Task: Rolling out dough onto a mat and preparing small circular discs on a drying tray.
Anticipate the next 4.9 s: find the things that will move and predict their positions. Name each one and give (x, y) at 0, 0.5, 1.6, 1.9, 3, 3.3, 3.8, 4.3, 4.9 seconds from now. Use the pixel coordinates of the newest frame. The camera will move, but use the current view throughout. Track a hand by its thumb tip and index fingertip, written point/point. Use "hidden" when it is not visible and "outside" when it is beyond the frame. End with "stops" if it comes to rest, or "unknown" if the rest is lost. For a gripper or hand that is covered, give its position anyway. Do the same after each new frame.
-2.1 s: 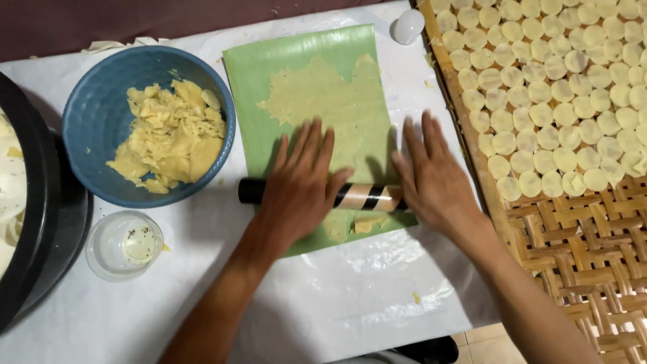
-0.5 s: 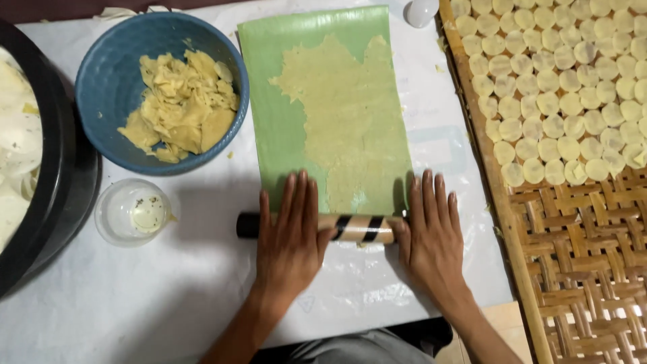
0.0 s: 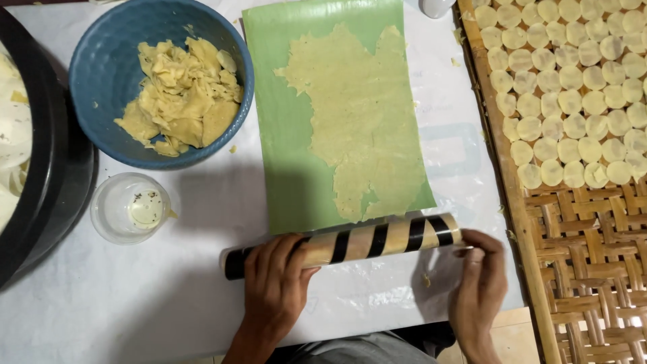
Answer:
black-striped rolling pin: (342, 247) (320, 194) (344, 200) (352, 201) (353, 191) (353, 176) (349, 181) (350, 220) (352, 253)
small dough scrap: hidden (368, 247) hidden hidden hidden (358, 206) stops
left hand: (316, 259)/(304, 244) (290, 244)/(257, 218) (331, 218)/(324, 180) (341, 213)/(327, 175) (343, 189)/(321, 147) (345, 160)/(321, 118) (342, 141)/(314, 97) (337, 233)/(317, 192) (332, 280)/(320, 255)
right hand: (464, 251)/(458, 237) (374, 255)/(377, 234) (396, 172)/(402, 142) (385, 168)/(388, 125) (372, 164)/(384, 120) (371, 145)/(389, 101) (371, 138)/(402, 96) (387, 217)/(396, 177) (402, 273)/(401, 244)

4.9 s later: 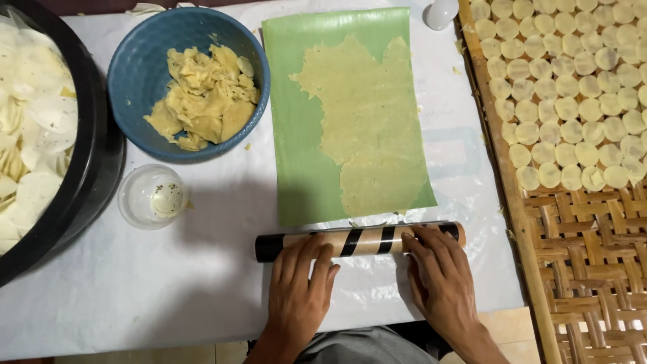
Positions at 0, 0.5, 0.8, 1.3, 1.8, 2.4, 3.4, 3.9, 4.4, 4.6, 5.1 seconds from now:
black-striped rolling pin: (360, 242) (358, 268) (361, 267) (370, 261) (370, 258) (371, 258) (362, 193) (362, 185) (356, 183) (357, 196) (355, 233)
small dough scrap: (367, 197) (367, 197) (382, 261) (429, 175) (417, 186) (416, 190) hidden hidden (389, 205) hidden hidden
left hand: (340, 268)/(329, 242) (336, 277)/(336, 270) (342, 274)/(343, 270) (343, 265)/(342, 267) (342, 263)/(343, 264) (344, 263)/(343, 265) (340, 211)/(347, 171) (362, 177)/(347, 136) (374, 153)/(350, 102) (374, 166)/(351, 120) (372, 253)/(353, 206)
right hand: (408, 263)/(407, 234) (389, 254)/(381, 240) (397, 257)/(387, 241) (436, 181)/(430, 168) (426, 184)/(418, 176) (444, 214)/(430, 205) (410, 173)/(417, 140) (404, 156)/(418, 117) (398, 157)/(418, 112) (401, 180)/(419, 136) (413, 252)/(422, 215)

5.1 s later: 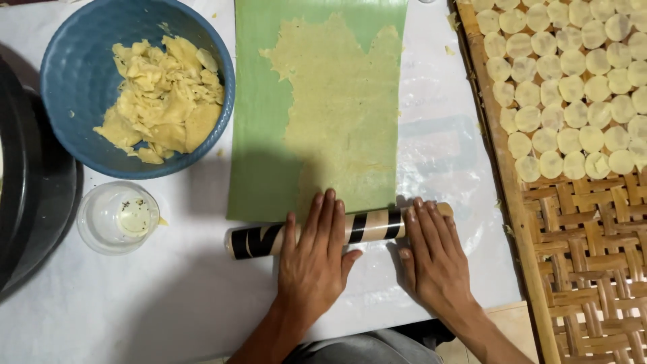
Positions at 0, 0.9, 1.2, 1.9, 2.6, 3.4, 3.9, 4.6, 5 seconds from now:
black-striped rolling pin: (341, 230) (346, 281) (350, 282) (354, 282) (346, 252) (345, 216) (347, 248) (346, 272) (344, 274)
small dough scrap: hidden (385, 251) (383, 256) (403, 217) (396, 213) (396, 213) (396, 213) (383, 234) (399, 232)
left hand: (360, 250)/(337, 202) (336, 291)/(339, 271) (341, 295)/(344, 275) (343, 293)/(347, 275) (341, 261)/(348, 232) (352, 241)/(338, 194) (360, 299)/(338, 259) (336, 291)/(337, 282) (337, 288)/(335, 285)
right hand: (402, 246)/(412, 208) (399, 258)/(404, 243) (393, 260)/(398, 268) (415, 230)/(413, 224) (441, 217)/(437, 205) (407, 217)/(423, 175) (417, 288)/(421, 257) (392, 239)/(410, 198) (411, 233)/(401, 210)

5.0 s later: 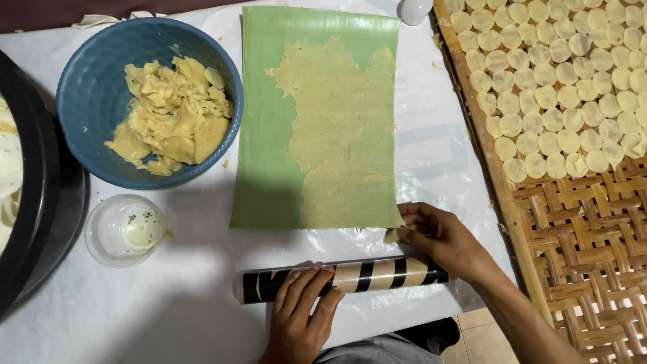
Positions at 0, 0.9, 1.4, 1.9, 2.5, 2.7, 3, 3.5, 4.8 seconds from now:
black-striped rolling pin: (345, 278) (335, 275) (320, 258) (321, 261) (318, 271) (322, 268) (324, 272) (327, 276) (319, 167)
green mat with flattened dough: (318, 119) (316, 117) (310, 112) (315, 113) (312, 101) (310, 100) (313, 105) stops
small dough scrap: (394, 236) (412, 219) (402, 204) (402, 178) (452, 152) (395, 164) (325, 158) (328, 157) hidden
left hand: (339, 293)/(337, 290) (326, 275)/(312, 257) (293, 220)/(289, 222) (290, 224)/(284, 222) (307, 237)/(287, 222) (309, 237)/(292, 223) (312, 239)/(294, 225) (320, 248)/(301, 231) (328, 177)/(305, 133)
right hand: (406, 236)/(395, 215) (414, 203)/(398, 193) (410, 189)/(393, 186) (400, 177)/(387, 181) (451, 152)/(448, 148) (404, 157)/(402, 143) (330, 154)/(331, 152) (343, 181)/(331, 158) (366, 145)/(376, 102)

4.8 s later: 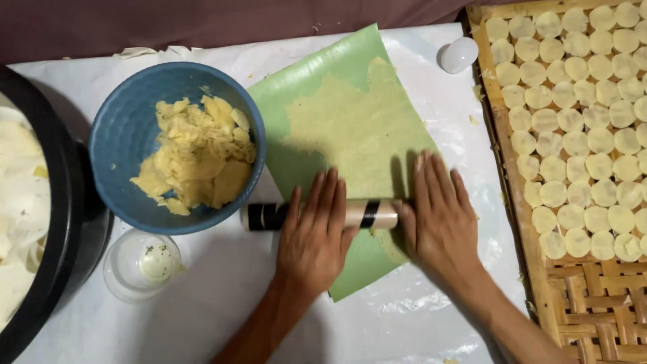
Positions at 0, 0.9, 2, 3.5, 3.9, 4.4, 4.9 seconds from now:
black-striped rolling pin: (351, 214) (353, 217) (328, 275) (331, 162) (335, 161) (327, 169) (323, 153)
green mat with flattened dough: (349, 157) (349, 157) (363, 139) (365, 159) stops
left hand: (358, 225)/(341, 180) (352, 191)/(331, 151) (310, 300)/(299, 272) (310, 189)/(305, 194) (320, 197)/(315, 180) (313, 183)/(308, 168) (311, 180)/(298, 172)
right hand: (401, 199)/(416, 154) (393, 192)/(404, 152) (479, 213)/(470, 202) (232, 118)/(231, 102) (213, 101)/(210, 94) (237, 95)/(232, 83) (261, 120)/(265, 116)

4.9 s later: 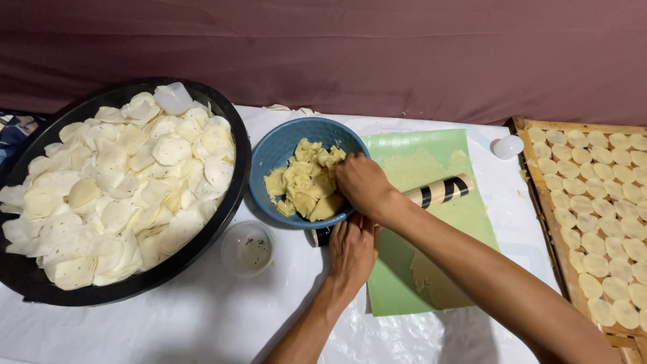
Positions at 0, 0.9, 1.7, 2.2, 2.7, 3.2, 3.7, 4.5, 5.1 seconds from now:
black-striped rolling pin: (394, 209) (379, 204) (377, 201) (375, 201) (374, 202) (375, 205) (374, 208) (395, 277) (384, 262)
small dough lump: hidden (453, 220) (398, 263) (379, 274) (378, 271) (384, 276) (377, 277) (380, 284) (381, 288)
left hand: (379, 230)/(372, 220) (369, 220)/(364, 197) (367, 219)/(363, 196) (359, 219)/(360, 196) (361, 221)/(357, 196) (361, 223)/(357, 198) (360, 228)/(359, 202) (373, 296)/(377, 265) (363, 290)/(361, 256)
right hand: (347, 178)/(349, 176) (452, 198)/(442, 190) (399, 268)/(390, 257) (393, 295)/(382, 274) (388, 294)/(383, 276) (380, 294)/(376, 271) (386, 311)/(381, 272) (382, 327)/(386, 294) (394, 309)/(389, 287)

